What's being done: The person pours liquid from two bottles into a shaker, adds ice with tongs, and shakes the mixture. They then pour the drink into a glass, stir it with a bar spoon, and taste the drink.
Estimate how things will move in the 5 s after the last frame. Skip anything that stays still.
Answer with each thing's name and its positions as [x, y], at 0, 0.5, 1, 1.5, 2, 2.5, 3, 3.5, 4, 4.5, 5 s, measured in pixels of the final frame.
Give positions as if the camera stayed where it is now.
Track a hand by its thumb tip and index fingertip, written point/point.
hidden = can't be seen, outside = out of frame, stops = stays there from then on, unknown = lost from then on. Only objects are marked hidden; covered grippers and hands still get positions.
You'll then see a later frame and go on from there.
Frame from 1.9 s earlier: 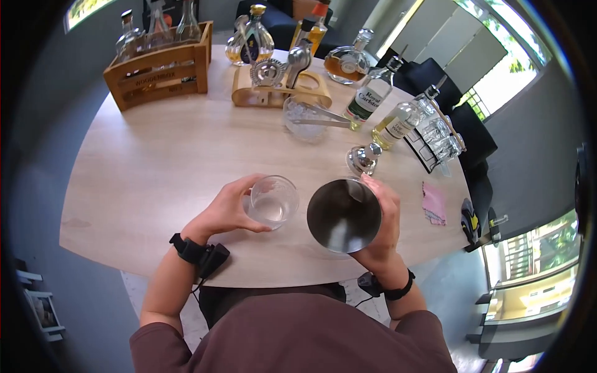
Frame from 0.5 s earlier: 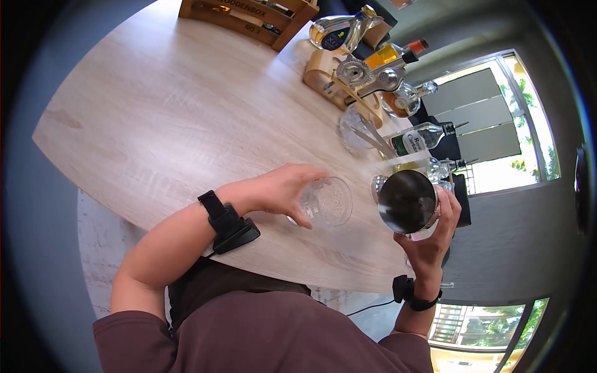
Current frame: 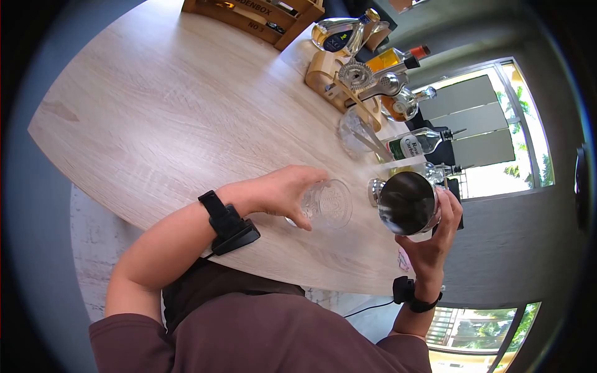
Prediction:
steel shaker cup: [411, 205] [409, 203] [405, 203] [393, 198] [395, 195] [424, 157] [428, 157] [429, 210] [429, 217] stops
steel shaker lid: [375, 191] [375, 191] [375, 191] [375, 191] [375, 191] [375, 191] [375, 191] [375, 191] [374, 187] [407, 182] [402, 182]

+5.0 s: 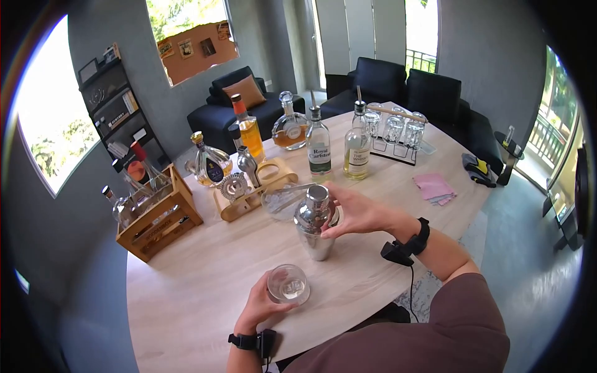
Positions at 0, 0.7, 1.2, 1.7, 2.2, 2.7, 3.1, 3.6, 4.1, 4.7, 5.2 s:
steel shaker cup: [317, 237] [320, 230] [321, 233] [339, 202] [332, 180] [328, 175] [324, 171] [322, 168] [327, 177] stops
steel shaker lid: [316, 207] [313, 206] [314, 209] [338, 172] [331, 148] [327, 143] [324, 139] [321, 136] [326, 144] stops
green-label Royal Carlston bottle: [319, 150] [319, 150] [319, 150] [319, 150] [319, 150] [314, 136] [312, 131] [310, 127] [313, 134] stops
right hand: [323, 238]/[313, 198] [303, 229]/[312, 192] [312, 245]/[328, 185] [332, 208]/[349, 172] [324, 180]/[342, 158] [320, 174]/[339, 155] [316, 170]/[334, 150] [312, 166]/[331, 147] [320, 177]/[339, 155] [358, 169]/[376, 147] [347, 170]/[364, 156]

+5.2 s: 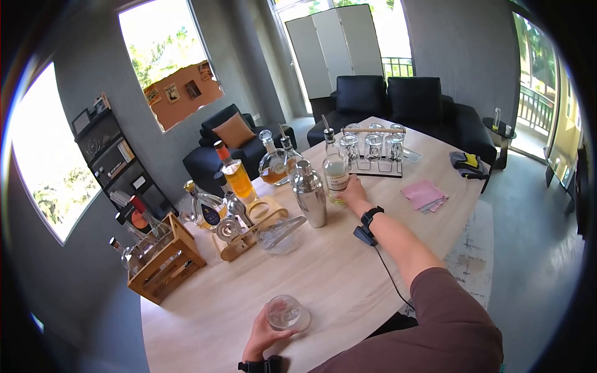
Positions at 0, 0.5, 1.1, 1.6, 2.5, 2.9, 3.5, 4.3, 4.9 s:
left hand: [298, 331]/[282, 303] [297, 330]/[281, 303] [294, 329]/[279, 301] [295, 330]/[279, 301] [295, 332]/[276, 300] [292, 328]/[270, 299] [303, 329]/[285, 301] [198, 222]/[196, 225] [202, 206]/[204, 210]
right hand: [333, 196]/[348, 180] [330, 194]/[346, 179] [326, 279]/[321, 266] [295, 336]/[277, 291] [296, 327]/[278, 293] [299, 327]/[267, 298] [304, 321]/[279, 292] [314, 256]/[315, 253] [311, 259]/[312, 256]

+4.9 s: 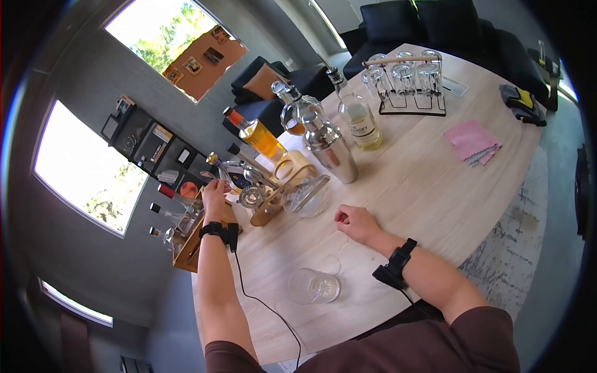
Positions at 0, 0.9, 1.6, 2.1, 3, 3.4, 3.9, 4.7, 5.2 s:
twisted bar spoon: [233, 191] [232, 188] [238, 216] [279, 264] [315, 275] [312, 281] [302, 270] [304, 277] [305, 276]
left hand: [222, 179]/[226, 182] [223, 179]/[224, 182] [226, 206]/[230, 208] [237, 257]/[244, 255] [305, 311]/[293, 270] [311, 311]/[312, 271] [315, 308]/[313, 271] stops
right hand: [337, 224]/[339, 220] [337, 225]/[339, 222] [337, 225]/[338, 222] [304, 265]/[300, 251] [305, 282]/[306, 279] [301, 292]/[301, 287] [292, 286]/[299, 282] [292, 292]/[299, 289] [296, 288]/[303, 287]

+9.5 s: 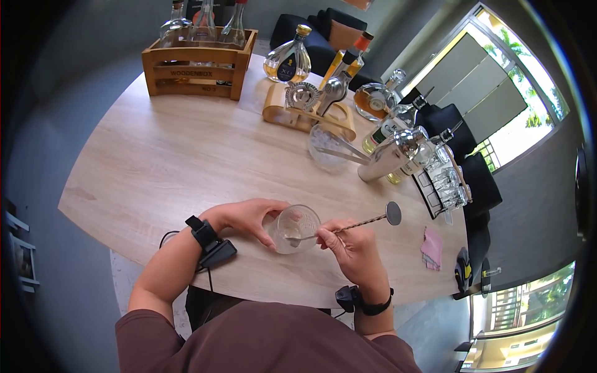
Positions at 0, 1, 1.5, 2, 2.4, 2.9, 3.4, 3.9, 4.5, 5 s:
clear drinking glass: [295, 229] [295, 229] [295, 228] [295, 229] [294, 229] [294, 230] [294, 229] [294, 230] [309, 247] [310, 240]
twisted bar spoon: [343, 229] [346, 227] [348, 229] [359, 226] [396, 231] [398, 244] [401, 250] [401, 244] [385, 252] [384, 264]
left hand: [274, 250]/[296, 216] [275, 251]/[297, 217] [275, 251]/[296, 218] [275, 252]/[296, 218] [275, 251]/[296, 218] [276, 252]/[296, 218] [275, 253]/[296, 219] [279, 257]/[301, 215] [282, 258]/[321, 224] [280, 252]/[325, 215]
right hand: [323, 229]/[322, 232] [322, 229]/[323, 227] [322, 229]/[324, 231] [337, 226]/[334, 227] [392, 228]/[380, 228] [384, 238]/[374, 237] [391, 242]/[380, 240] [402, 239]/[391, 236] [380, 248]/[365, 249] [370, 259]/[365, 257]

